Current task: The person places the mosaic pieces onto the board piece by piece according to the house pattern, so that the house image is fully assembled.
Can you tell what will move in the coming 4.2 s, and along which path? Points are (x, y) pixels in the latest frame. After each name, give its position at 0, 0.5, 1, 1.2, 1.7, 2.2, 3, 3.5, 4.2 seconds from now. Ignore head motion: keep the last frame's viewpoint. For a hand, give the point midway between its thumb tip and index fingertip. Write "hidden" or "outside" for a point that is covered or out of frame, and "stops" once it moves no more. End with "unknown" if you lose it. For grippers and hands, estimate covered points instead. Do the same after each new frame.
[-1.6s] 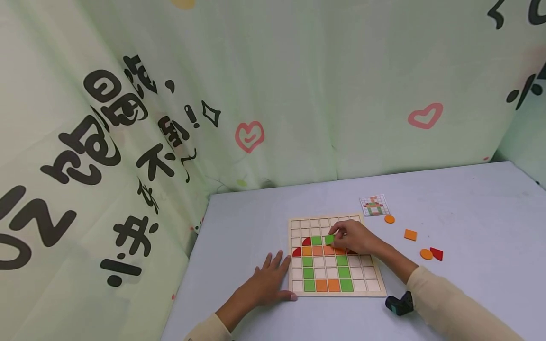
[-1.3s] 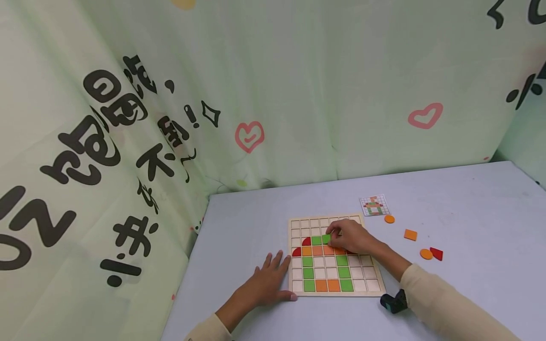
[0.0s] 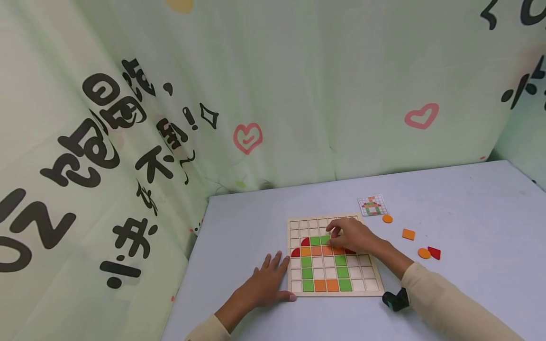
red quarter-circle tile: (434, 253) (434, 253) (434, 253) (434, 253) (434, 252) (437, 252) (421, 248) (398, 248) (371, 245)
right hand: (332, 236) (353, 233) (412, 238) (429, 243) (433, 249) (436, 251) (422, 246) (398, 245) (373, 245)

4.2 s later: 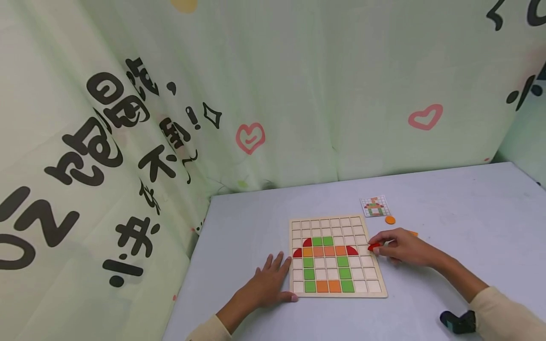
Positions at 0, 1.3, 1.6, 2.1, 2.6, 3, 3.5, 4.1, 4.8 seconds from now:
red quarter-circle tile: (374, 246) (340, 237) stops
orange square tile: (415, 234) (415, 234) (415, 234) (415, 234) (415, 234) (413, 234) (411, 234) (410, 235) (399, 235)
right hand: (375, 246) (342, 237) (344, 238) (344, 239) (355, 234) (395, 234) (414, 234) (413, 234) (402, 234)

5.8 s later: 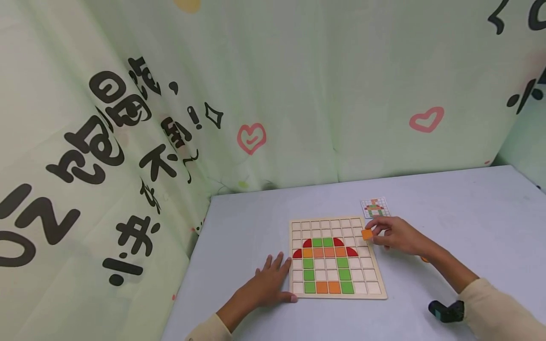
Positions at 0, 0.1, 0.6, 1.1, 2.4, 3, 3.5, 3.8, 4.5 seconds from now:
orange square tile: (367, 234) (364, 233) (352, 232) (343, 230) (326, 232) stops
right hand: (372, 234) (369, 233) (358, 232) (348, 230) (332, 231) (332, 231) (333, 231) (333, 231) (360, 219)

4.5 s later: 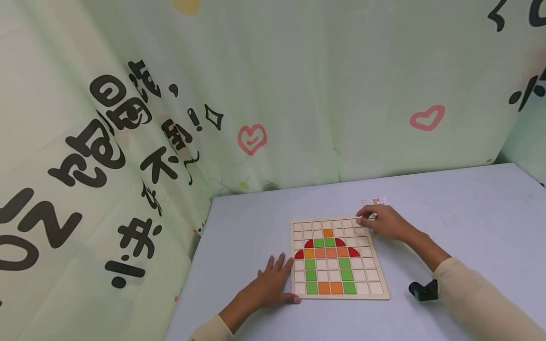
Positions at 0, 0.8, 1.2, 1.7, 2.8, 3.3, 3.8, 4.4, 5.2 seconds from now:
orange round tile: hidden (392, 220) (393, 221) (392, 222) (377, 228) (366, 229) (353, 227) (340, 226) (328, 223)
right hand: (362, 218) (396, 220) (395, 220) (392, 222) (377, 230) (367, 230) (354, 229) (342, 226) (331, 221)

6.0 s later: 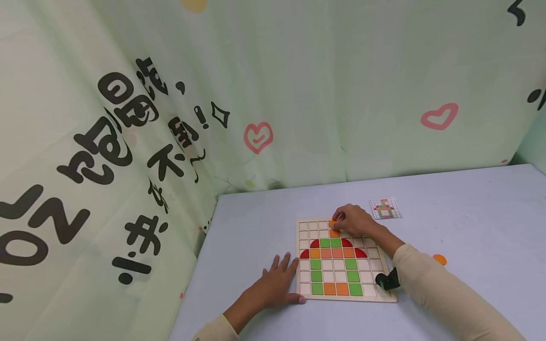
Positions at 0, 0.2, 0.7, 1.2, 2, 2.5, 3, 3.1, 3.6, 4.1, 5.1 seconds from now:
orange round tile: (440, 260) (440, 260) (440, 260) (440, 260) (440, 260) (442, 261) (439, 260) (437, 261) (421, 262) (404, 262) (366, 238)
right hand: (338, 222) (338, 222) (339, 221) (354, 221) (437, 253) (443, 259) (440, 259) (438, 259) (420, 259) (403, 260) (369, 239)

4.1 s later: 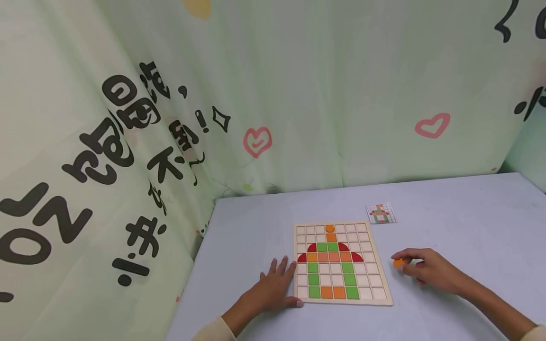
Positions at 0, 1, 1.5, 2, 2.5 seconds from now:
orange round tile: (398, 262) (362, 240) (350, 232) (342, 228) (340, 227)
right hand: (397, 261) (365, 240) (354, 232) (347, 226) (344, 226)

